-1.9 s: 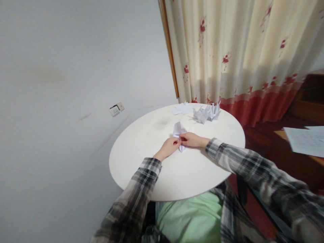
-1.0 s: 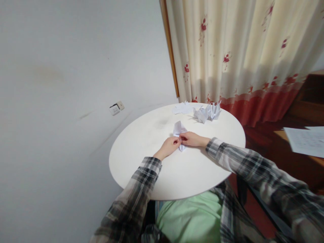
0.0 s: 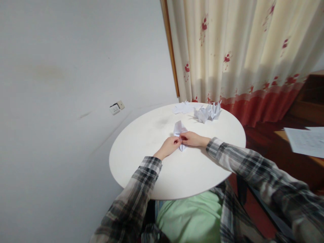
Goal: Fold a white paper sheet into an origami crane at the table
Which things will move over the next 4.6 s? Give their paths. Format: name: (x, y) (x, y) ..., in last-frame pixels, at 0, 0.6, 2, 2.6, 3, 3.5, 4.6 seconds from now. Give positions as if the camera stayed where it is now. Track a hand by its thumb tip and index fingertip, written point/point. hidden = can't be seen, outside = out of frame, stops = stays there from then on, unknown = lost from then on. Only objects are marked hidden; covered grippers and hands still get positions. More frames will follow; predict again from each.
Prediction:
left hand: (181, 142)/(179, 147) (181, 141)/(178, 147) (181, 141)/(180, 140) (178, 140)/(178, 135) (175, 137)/(174, 131) (177, 138)/(177, 134) (177, 139)/(177, 136)

